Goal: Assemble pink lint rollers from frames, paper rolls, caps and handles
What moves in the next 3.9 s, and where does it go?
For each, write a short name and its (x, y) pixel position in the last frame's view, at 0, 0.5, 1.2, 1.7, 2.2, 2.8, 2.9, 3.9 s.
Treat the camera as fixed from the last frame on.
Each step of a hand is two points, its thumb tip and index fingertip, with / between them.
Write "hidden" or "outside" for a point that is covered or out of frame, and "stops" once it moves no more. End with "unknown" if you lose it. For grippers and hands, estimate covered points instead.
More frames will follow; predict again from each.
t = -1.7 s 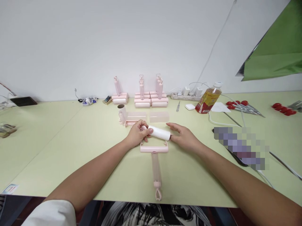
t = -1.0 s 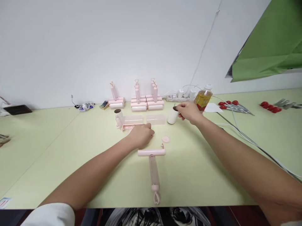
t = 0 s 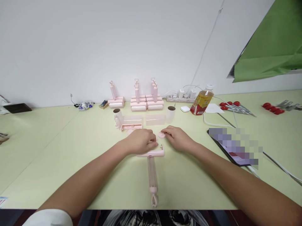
pink roller frame: (151, 153) (150, 140) (152, 153) (151, 153) (131, 156) (158, 129) (158, 129) (157, 126)
clear pink roller handle: (152, 180) (161, 147) (167, 153) (168, 151) (175, 138) (159, 153) (158, 151) (164, 149)
left hand: (156, 144)/(152, 146) (156, 141)/(147, 145) (159, 155)/(165, 149) (158, 158)/(162, 154) (142, 156)/(151, 153) (157, 128)/(158, 128) (157, 127)/(156, 128) (160, 156)/(158, 151)
right hand: (166, 133)/(160, 134) (157, 151)/(159, 150) (159, 160)/(161, 159) (161, 159)/(165, 158) (168, 146)/(167, 142) (156, 159)/(158, 156) (155, 157)/(158, 155) (155, 150)/(166, 157)

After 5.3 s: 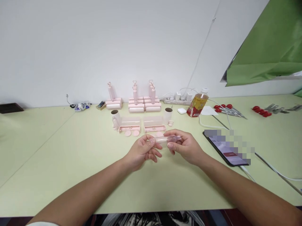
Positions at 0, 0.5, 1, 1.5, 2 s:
clear pink roller handle: (166, 139) (171, 120) stops
left hand: (156, 140)/(154, 141) (161, 151)/(158, 152) (160, 157)/(159, 160) (160, 158)/(159, 161) (160, 160)/(160, 162)
right hand: (169, 141)/(165, 134) (168, 122)/(174, 125) (172, 125)/(175, 126) (180, 114)/(176, 109) (178, 116)/(181, 114)

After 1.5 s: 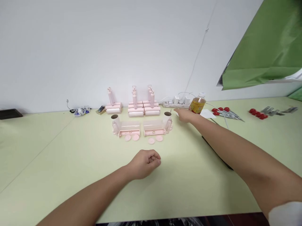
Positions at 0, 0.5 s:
right hand: (178, 118)/(174, 112) (177, 119)/(179, 118)

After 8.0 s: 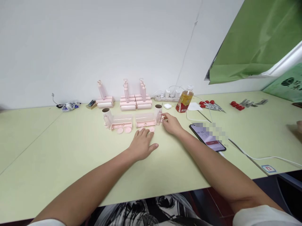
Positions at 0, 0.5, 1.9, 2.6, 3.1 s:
white paper roll: (158, 112) (158, 112) (159, 124) (151, 129) (151, 140)
round pink end cap: hidden hidden (138, 137) (136, 128) (142, 133)
left hand: (158, 145)/(154, 134) (157, 146)/(156, 137) (144, 143)/(137, 142) (134, 130)/(134, 123) (139, 136)/(142, 129)
right hand: (164, 121)/(161, 115) (166, 117)/(161, 106) (166, 122)/(165, 113) (157, 132)/(159, 128) (149, 143)/(144, 131)

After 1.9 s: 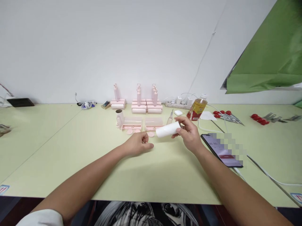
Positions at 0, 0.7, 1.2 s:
white paper roll: (168, 130) (160, 134) (160, 144)
round pink end cap: (146, 139) (146, 131) (151, 136)
left hand: (152, 146)/(145, 145) (144, 132)/(144, 126) (148, 139)/(151, 132)
right hand: (176, 128)/(176, 120) (166, 137)/(169, 133) (158, 147)/(153, 135)

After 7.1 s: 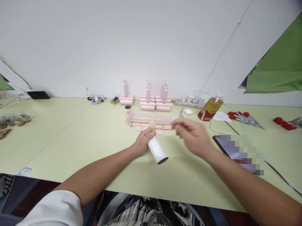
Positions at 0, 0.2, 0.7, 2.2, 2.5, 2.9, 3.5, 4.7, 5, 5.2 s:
white paper roll: (157, 149) (157, 145) (155, 134) (159, 132) (154, 127) (161, 131) (157, 142) (150, 132) (152, 134) (155, 136)
pink roller frame: (164, 126) (164, 126) (164, 126) (164, 126) (164, 126) (164, 126) (164, 126) (161, 147) (163, 149) (162, 149)
round pink end cap: (159, 132) (159, 132) (168, 137) (170, 132) (164, 124) (171, 129) (161, 129) hidden hidden hidden
left hand: (156, 133)/(154, 138) (153, 129)/(152, 135) (147, 124)/(148, 130) (151, 125)/(152, 135) (147, 121)/(150, 130) (152, 124)/(154, 134) (163, 145)/(161, 130) (152, 127)/(151, 120) (155, 129)/(154, 123) (158, 133)/(157, 124)
right hand: (169, 129)/(164, 128) (163, 135)/(159, 132) (167, 141)/(168, 142) (169, 135)/(173, 129) (180, 131)/(191, 116) (170, 137)/(176, 119) (162, 147)/(161, 125) (169, 142)/(168, 143) (166, 134)/(172, 143) (165, 131)/(169, 142)

